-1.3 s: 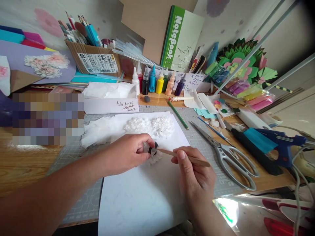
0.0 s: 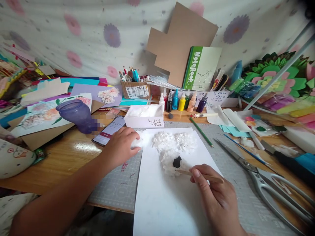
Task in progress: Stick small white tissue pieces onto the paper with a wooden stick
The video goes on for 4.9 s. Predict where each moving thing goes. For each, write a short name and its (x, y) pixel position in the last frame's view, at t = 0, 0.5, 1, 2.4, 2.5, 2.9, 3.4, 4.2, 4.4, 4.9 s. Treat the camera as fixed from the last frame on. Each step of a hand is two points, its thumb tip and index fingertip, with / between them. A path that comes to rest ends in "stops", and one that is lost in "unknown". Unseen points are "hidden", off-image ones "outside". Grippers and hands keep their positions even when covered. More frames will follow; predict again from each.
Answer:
wooden stick: (199, 176) (199, 175) (199, 174) (209, 177) (210, 177) (193, 175) (206, 162) (196, 164) stops
small white tissue piece: hidden hidden (132, 139) (179, 168) (179, 167) (177, 168) hidden hidden hidden hidden
left hand: (138, 146)/(138, 141) (136, 144)/(136, 141) (133, 137)/(132, 139) (174, 162)/(173, 168) (174, 163)/(173, 169) (171, 163)/(172, 168) (165, 145)/(166, 150) (136, 145)/(138, 139) (139, 145)/(139, 141) (139, 134)/(138, 137)

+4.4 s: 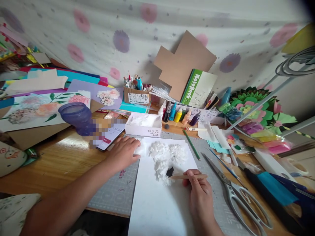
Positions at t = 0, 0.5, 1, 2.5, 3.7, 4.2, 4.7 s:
small white tissue piece: hidden (137, 146) (170, 174) (170, 175) hidden hidden hidden
small white tissue piece: hidden hidden hidden hidden (142, 149) (168, 173) (170, 175)
left hand: (138, 153)/(138, 149) (140, 144)/(139, 147) (169, 169)/(164, 175) (164, 176)/(165, 180) (141, 152)/(140, 155) (165, 167)/(164, 172) (167, 169)/(167, 173)
right hand: (189, 171)/(184, 177) (189, 171)/(184, 178) (190, 170)/(185, 178) (189, 173)/(183, 180) (185, 176)/(180, 187) (189, 175)/(183, 185) (186, 178)/(180, 181)

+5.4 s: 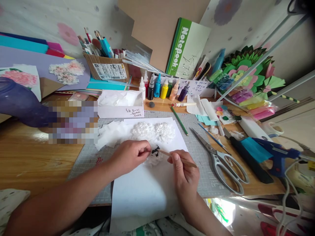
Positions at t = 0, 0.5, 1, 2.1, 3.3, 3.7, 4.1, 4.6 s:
wooden stick: (177, 158) (171, 161) (172, 163) (172, 159) (171, 161) stops
small white tissue piece: hidden hidden (115, 130) (153, 155) hidden hidden hidden hidden
left hand: (147, 153)/(147, 157) (103, 133)/(105, 131) (111, 128)/(112, 131) (152, 152)/(147, 156) (99, 133)/(101, 131) (114, 143)/(111, 136) (108, 136)/(106, 141) (109, 138)/(108, 141)
right hand: (175, 157)/(169, 160) (169, 159)/(163, 166) (168, 159)/(163, 167) (170, 156)/(164, 161) (166, 158)/(162, 164) stops

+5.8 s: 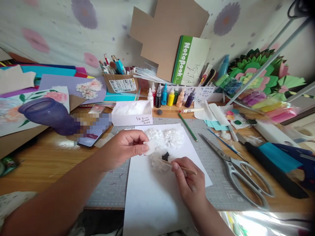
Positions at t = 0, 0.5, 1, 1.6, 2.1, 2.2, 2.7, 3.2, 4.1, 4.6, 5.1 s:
wooden stick: (179, 167) (186, 171) (178, 166) (185, 161) (181, 167) (180, 167) (180, 169) (178, 169) (186, 168) (177, 168) (182, 164)
small white tissue piece: (150, 147) (165, 158) (164, 158) (163, 157) hidden hidden hidden hidden hidden hidden hidden
small white tissue piece: hidden hidden hidden hidden hidden hidden (128, 142) (146, 142) (165, 156) (164, 158) hidden
left hand: (150, 146)/(146, 148) (163, 157)/(158, 161) (161, 156)/(157, 160) (157, 156)/(154, 159) (108, 146)/(108, 143) (110, 149)/(112, 143) (123, 145)/(127, 146) (144, 142)/(142, 144) (165, 152)/(160, 158) (163, 154)/(161, 157) (147, 142)/(147, 142)
right hand: (176, 164)/(172, 169) (183, 168)/(177, 171) (175, 162)/(169, 166) (183, 159)/(177, 162) (176, 164)/(171, 169) (175, 164)/(171, 169) (175, 166)/(171, 170) (174, 166)/(169, 168) (180, 164)/(174, 164) (174, 164)/(168, 166) (179, 160)/(173, 165)

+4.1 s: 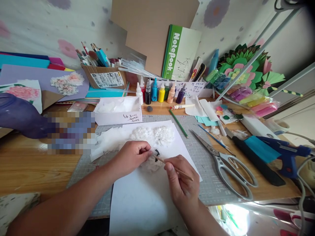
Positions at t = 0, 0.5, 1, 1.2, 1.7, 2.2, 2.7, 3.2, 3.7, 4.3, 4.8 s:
wooden stick: (174, 168) (165, 169) (170, 165) (171, 166) (169, 168) (170, 168) (171, 168) (171, 168) (170, 168) (172, 169) (170, 173)
small white tissue piece: hidden hidden hidden hidden hidden hidden hidden hidden (111, 136) (108, 140) (156, 156)
left hand: (153, 152)/(149, 159) (152, 154)/(150, 157) (133, 142)/(134, 142) (103, 139)/(102, 138) (118, 144)/(121, 136) (120, 142)/(117, 146) (116, 136)/(120, 132) (116, 133)/(110, 137) (109, 134)/(107, 138) (103, 138)/(102, 143) (157, 152)/(154, 155)
right hand: (168, 165)/(162, 165) (161, 165)/(155, 167) (167, 160)/(161, 166) (166, 162)/(160, 168) (164, 164)/(159, 169) (164, 165)/(159, 169) (165, 165)/(160, 170) (165, 165)/(160, 169) (165, 166)/(161, 171) (166, 166)/(161, 171) (165, 169)/(159, 173)

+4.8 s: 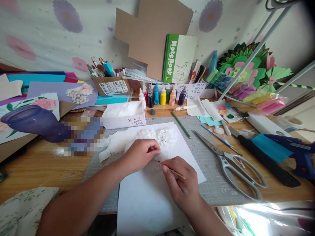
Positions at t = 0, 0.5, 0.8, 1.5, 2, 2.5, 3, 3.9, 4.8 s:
wooden stick: (172, 170) (174, 163) (168, 165) (174, 162) (175, 161) (175, 163) (173, 163) (173, 160) (172, 159)
small white tissue piece: hidden hidden hidden hidden hidden (105, 154) (131, 150) (159, 155) hidden
left hand: (160, 151)/(157, 155) (157, 152)/(154, 155) (154, 152)/(154, 155) (151, 149)/(150, 153) (102, 145)/(101, 146) (104, 157)/(105, 152) (127, 149)/(129, 152) (156, 150)/(157, 153) (144, 137)/(146, 138)
right hand: (167, 167)/(161, 170) (170, 160)/(163, 163) (165, 160)/(159, 164) (170, 158)/(165, 164) (172, 157)/(167, 161) (172, 160)/(167, 163) (170, 159)/(165, 163) (169, 156)/(163, 160) (169, 155)/(164, 161)

